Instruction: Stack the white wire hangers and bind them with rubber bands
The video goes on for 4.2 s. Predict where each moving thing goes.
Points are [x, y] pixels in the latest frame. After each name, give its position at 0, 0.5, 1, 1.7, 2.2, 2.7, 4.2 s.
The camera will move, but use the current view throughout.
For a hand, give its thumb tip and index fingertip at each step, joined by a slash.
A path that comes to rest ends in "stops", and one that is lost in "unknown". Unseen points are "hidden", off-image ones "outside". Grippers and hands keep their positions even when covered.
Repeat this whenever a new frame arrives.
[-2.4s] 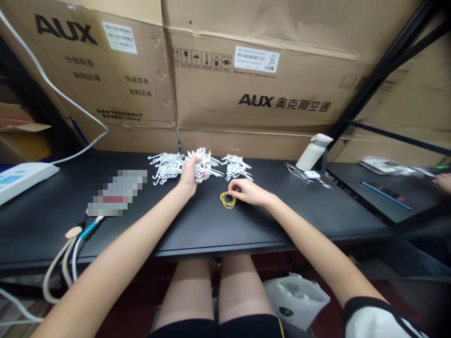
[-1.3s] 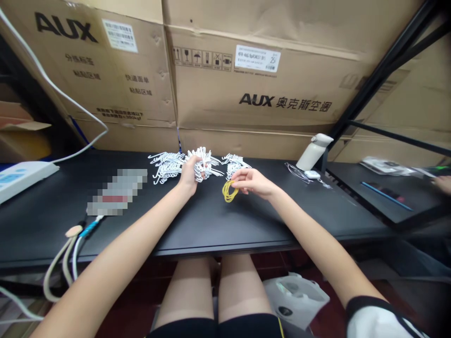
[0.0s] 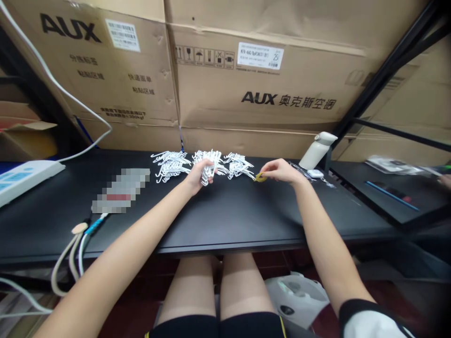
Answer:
yellow rubber bands: [261, 177] [272, 182] stops
stacked bundle of white wire hangers: [207, 173] [217, 175] [220, 178] [222, 182] [225, 184] stops
left hand: [213, 165]/[212, 166] [222, 176]/[221, 177] [225, 179]/[227, 180] [232, 184]/[235, 181] [234, 188]/[233, 184] [234, 192]/[231, 188] [232, 190]/[234, 180]
right hand: [261, 175]/[260, 176] [274, 181]/[273, 178] [255, 163]/[257, 164] [229, 189]/[231, 186] [231, 191]/[233, 188] [233, 190]/[234, 189] [235, 188]/[235, 189]

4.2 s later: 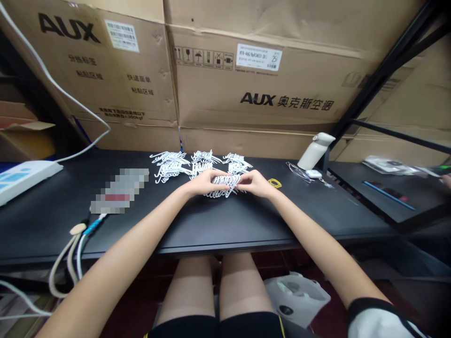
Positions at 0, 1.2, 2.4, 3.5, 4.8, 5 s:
left hand: [231, 190]/[233, 181] [231, 197]/[233, 184] [230, 198]/[230, 190] [227, 202]/[227, 190] [231, 198]/[226, 193] [232, 200]/[231, 192]
right hand: [234, 188]/[234, 189] [230, 195]/[231, 194] [227, 196]/[234, 194] [228, 197]/[232, 196] [236, 192]/[239, 191] [235, 192]/[238, 190]

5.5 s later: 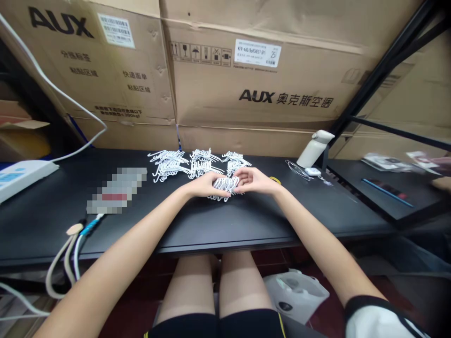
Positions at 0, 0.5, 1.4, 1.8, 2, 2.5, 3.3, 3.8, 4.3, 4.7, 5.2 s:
left hand: [232, 197]/[230, 192] [232, 197]/[231, 193] [234, 194]/[233, 191] [234, 190]/[231, 189] [232, 182]/[228, 186] [235, 184]/[233, 183] [234, 185]/[234, 178] [232, 186]/[235, 179] unknown
right hand: [237, 194]/[234, 178] [234, 193]/[232, 181] [231, 188]/[231, 180] [232, 178]/[231, 176] [226, 191]/[227, 166] [218, 202]/[221, 162] [208, 205]/[214, 170] [208, 205]/[214, 176] [221, 193]/[216, 180] [225, 193]/[219, 174] [220, 197]/[218, 176]

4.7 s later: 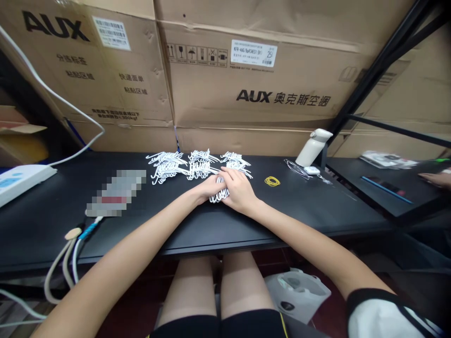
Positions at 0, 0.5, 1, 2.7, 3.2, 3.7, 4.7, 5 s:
left hand: [233, 186]/[232, 183] [236, 186]/[232, 184] [233, 187]/[232, 184] [226, 184]/[224, 185] unknown
right hand: [224, 193]/[218, 175] [219, 197]/[217, 177] [223, 195]/[215, 180] [222, 199]/[226, 178] [223, 198]/[227, 181] [222, 198]/[224, 182] stops

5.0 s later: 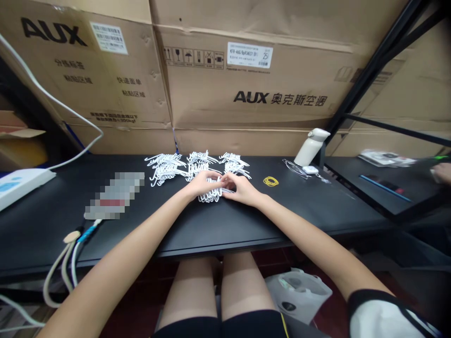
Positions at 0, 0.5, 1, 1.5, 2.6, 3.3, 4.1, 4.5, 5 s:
stacked bundle of white wire hangers: [213, 192] [212, 193] [221, 193] [219, 192] [177, 195] [165, 190] stops
left hand: [227, 184]/[226, 181] [226, 183]/[223, 177] [231, 194]/[231, 192] [226, 190]/[224, 195] [181, 194]/[182, 193] [220, 192]/[220, 185] [219, 175]/[220, 177] [215, 171]/[216, 174] [217, 174]/[218, 177]
right hand: [223, 195]/[222, 185] [224, 195]/[221, 184] [238, 176]/[234, 173] [245, 167]/[243, 168] [256, 162]/[253, 163] [235, 179]/[236, 164] [228, 182]/[228, 162] [228, 179]/[226, 171] [247, 167]/[244, 163]

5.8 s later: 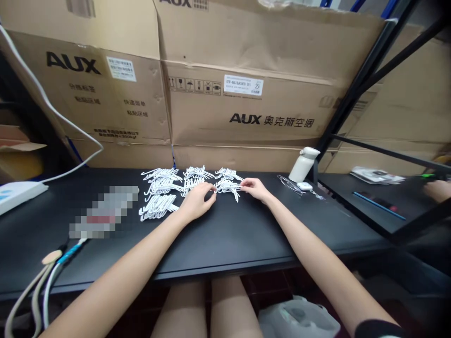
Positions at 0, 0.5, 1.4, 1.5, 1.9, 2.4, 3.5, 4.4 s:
single white wire hanger: hidden hidden hidden hidden hidden [259, 182] [219, 197] [213, 196]
left hand: [216, 195]/[218, 193] [231, 212]/[234, 198] [231, 207]/[235, 189] [234, 203]/[238, 187] [231, 192]/[236, 190] [235, 192]/[238, 184] [227, 199]/[226, 197] [226, 191]/[225, 196]
right hand: [239, 188]/[241, 188] [243, 188]/[238, 188] [241, 193]/[241, 194] [240, 192]/[240, 194] [246, 191]/[244, 194] [263, 184]/[262, 183] [242, 197]/[243, 198] [260, 167]/[258, 169]

